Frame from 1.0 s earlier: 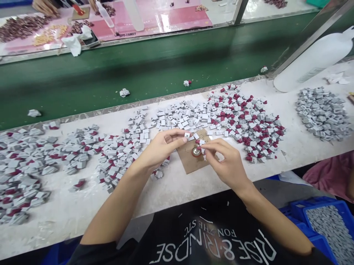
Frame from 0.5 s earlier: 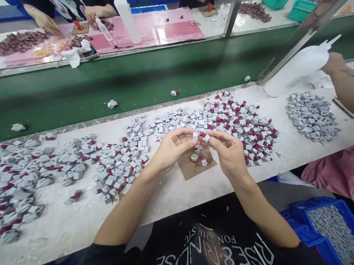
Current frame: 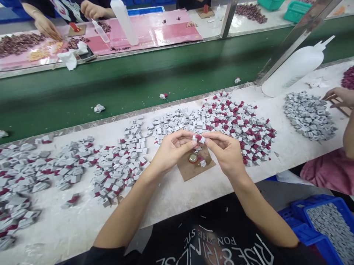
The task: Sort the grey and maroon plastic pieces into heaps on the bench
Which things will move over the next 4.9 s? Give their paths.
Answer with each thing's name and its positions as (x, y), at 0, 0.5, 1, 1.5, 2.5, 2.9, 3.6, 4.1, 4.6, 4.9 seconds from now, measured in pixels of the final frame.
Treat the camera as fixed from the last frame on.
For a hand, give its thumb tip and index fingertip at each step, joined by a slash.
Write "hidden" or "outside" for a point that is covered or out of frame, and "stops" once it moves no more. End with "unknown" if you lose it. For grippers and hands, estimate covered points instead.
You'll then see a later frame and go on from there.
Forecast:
grey and maroon plastic piece: (201, 139) (172, 133) (130, 104) (154, 95) (36, 116) stops
grey and maroon plastic piece: (163, 96) (163, 96) (142, 94) (196, 128) (199, 160) (193, 161) (190, 163) (197, 142) (195, 143) (188, 148)
small grey plastic cap: hidden hidden hidden hidden (177, 140) (185, 153) (181, 147) (190, 139) (194, 139) (194, 143)
left hand: (200, 142)/(198, 138) (182, 139)/(178, 133) (136, 107)/(131, 107) (160, 109)/(160, 101) (178, 141)/(179, 138) (190, 155)/(185, 151) (187, 150)/(184, 146) (197, 141)/(193, 137) (201, 142)/(198, 137) (203, 146)/(199, 142)
right hand: (203, 139)/(201, 137) (182, 133)/(175, 133) (146, 99)/(142, 99) (202, 137)/(205, 135) (201, 159)/(201, 156) (203, 158)/(194, 160) (201, 160)/(194, 161) (207, 141)/(208, 137) (205, 141)/(205, 137) (199, 146)/(199, 142)

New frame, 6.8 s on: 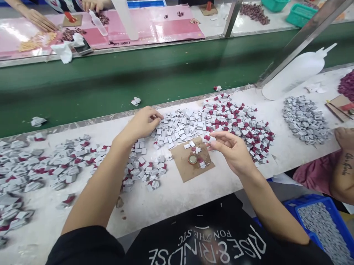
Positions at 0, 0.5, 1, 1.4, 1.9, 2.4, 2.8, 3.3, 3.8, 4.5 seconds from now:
grey and maroon plastic piece: (210, 139) (209, 154) (199, 160) (198, 161) (204, 157) (206, 140) (201, 142) (175, 141) (135, 103) (148, 99)
grey and maroon plastic piece: (217, 88) (217, 88) (217, 88) (217, 88) (217, 88) (217, 88) (217, 88) (217, 88) (151, 98) (212, 152)
small grey plastic cap: hidden hidden (152, 118) (182, 151) (186, 152) (193, 139) (194, 140) (176, 139) hidden hidden
left hand: (160, 121)/(163, 122) (157, 125)/(161, 122) (154, 122)/(155, 118) (182, 154)/(187, 151) (188, 155)/(190, 152) (200, 144)/(197, 138) (202, 146)/(197, 140) (185, 144)/(179, 141) (138, 106)/(136, 104) (158, 107)/(152, 100)
right hand: (210, 141)/(211, 136) (212, 151)/(209, 151) (202, 159)/(201, 157) (202, 161)/(199, 163) (205, 154)/(206, 154) (210, 138)/(209, 137) (206, 140)/(205, 140) (182, 140)/(184, 139) (150, 100)/(147, 100) (210, 155)/(212, 149)

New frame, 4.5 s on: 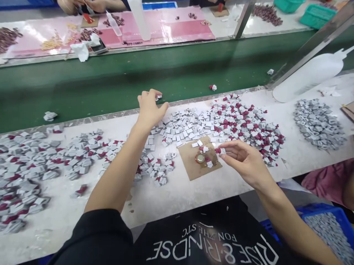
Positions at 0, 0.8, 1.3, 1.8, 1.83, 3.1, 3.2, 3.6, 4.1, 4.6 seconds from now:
grey and maroon plastic piece: (159, 96) (54, 112) stops
grey and maroon plastic piece: (221, 151) (210, 159) (208, 162) (214, 157) (214, 155) (213, 142) (204, 140) (105, 83) (144, 85) (147, 93)
grey and maroon plastic piece: (213, 88) (213, 88) (213, 88) (213, 88) (213, 88) (213, 88) (213, 88) (147, 98) (188, 111) (214, 153)
small grey plastic cap: hidden hidden hidden (190, 138) (191, 138) (203, 138) (195, 136) hidden hidden hidden
left hand: (167, 105)/(162, 98) (189, 138)/(190, 132) (189, 138)/(193, 138) (192, 141)/(195, 136) (193, 140)/(196, 135) (211, 144)/(206, 139) (205, 144)/(198, 138) (135, 106)/(129, 102) (154, 99)/(148, 96) (192, 89)/(191, 80)
right hand: (219, 154)/(220, 148) (211, 161)/(212, 160) (210, 161)/(206, 162) (214, 157)/(213, 157) (215, 155)/(214, 154) (207, 143)/(208, 139) (201, 141)/(201, 137) (148, 102)/(147, 97) (184, 116)/(187, 111) (214, 155)/(212, 153)

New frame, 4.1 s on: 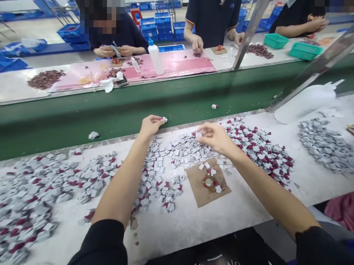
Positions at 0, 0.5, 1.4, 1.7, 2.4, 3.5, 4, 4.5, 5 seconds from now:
grey and maroon plastic piece: (164, 119) (143, 148) stops
grey and maroon plastic piece: (197, 135) (229, 177) (230, 183) (228, 187) (233, 187) (249, 179) (249, 176) (216, 136) (195, 114)
left hand: (166, 121)/(161, 119) (199, 112)/(199, 104) (233, 146)/(238, 143) (196, 153)/(198, 148) (192, 160)/(194, 158) (229, 170)/(225, 159) (230, 171)/(222, 161) (209, 137)/(210, 133) (189, 117)/(188, 114)
right hand: (194, 139)/(196, 133) (225, 179)/(222, 176) (224, 184)/(219, 184) (221, 184)/(216, 186) (226, 180)/(223, 181) (233, 168)/(232, 166) (229, 168)/(229, 165) (237, 149)/(236, 146) (230, 128)/(228, 128)

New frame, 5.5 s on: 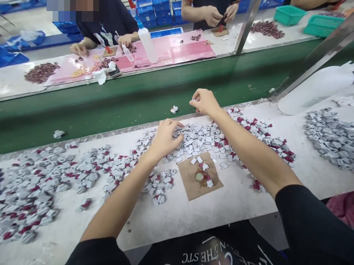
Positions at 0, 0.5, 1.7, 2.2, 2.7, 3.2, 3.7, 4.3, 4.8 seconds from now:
grey and maroon plastic piece: (193, 102) (212, 157) (207, 189) (203, 188) (204, 186) (221, 172) (219, 170) (206, 145) (180, 108)
grey and maroon plastic piece: (272, 91) (272, 91) (272, 91) (272, 91) (272, 91) (272, 91) (272, 91) (272, 91) (193, 104)
small grey plastic cap: hidden hidden (189, 169) (191, 169) (194, 167) (204, 158) (210, 159) (201, 143) hidden
left hand: (181, 133)/(184, 128) (186, 145)/(188, 144) (194, 174)/(191, 169) (195, 173)/(194, 170) (197, 172)/(195, 167) (209, 163)/(206, 156) (218, 165)/(212, 157) (211, 149)/(206, 143) (183, 112)/(177, 111)
right hand: (192, 103)/(191, 101) (215, 143)/(218, 144) (208, 178)/(210, 176) (206, 178)/(207, 177) (205, 176)/(207, 177) (227, 156)/(222, 160) (225, 159)/(219, 159) (209, 139)/(211, 144) (188, 104)/(190, 102)

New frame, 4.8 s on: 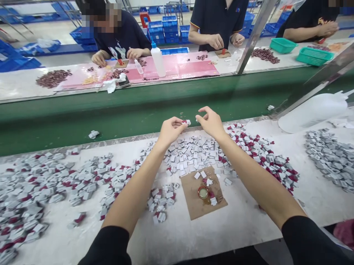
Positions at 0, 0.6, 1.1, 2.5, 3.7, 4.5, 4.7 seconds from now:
grey and maroon plastic piece: (186, 122) (164, 128) (125, 137) stops
grey and maroon plastic piece: (198, 118) (200, 125) (212, 181) (211, 199) (220, 186) (191, 119) (188, 118)
grey and maroon plastic piece: (270, 107) (270, 107) (270, 107) (270, 107) (270, 107) (202, 118) (204, 118)
small grey plastic cap: hidden hidden hidden (191, 178) (212, 178) hidden hidden
left hand: (189, 125)/(184, 124) (191, 124)/(194, 117) (212, 172)/(210, 172) (187, 181)/(190, 181) (219, 185)/(217, 179) (190, 121)/(189, 120) (187, 123)/(186, 118)
right hand: (194, 118)/(195, 116) (199, 123)/(202, 123) (210, 179)/(210, 171) (214, 196)/(211, 197) (220, 182)/(219, 178) (199, 119)/(199, 116) (202, 121)/(202, 118)

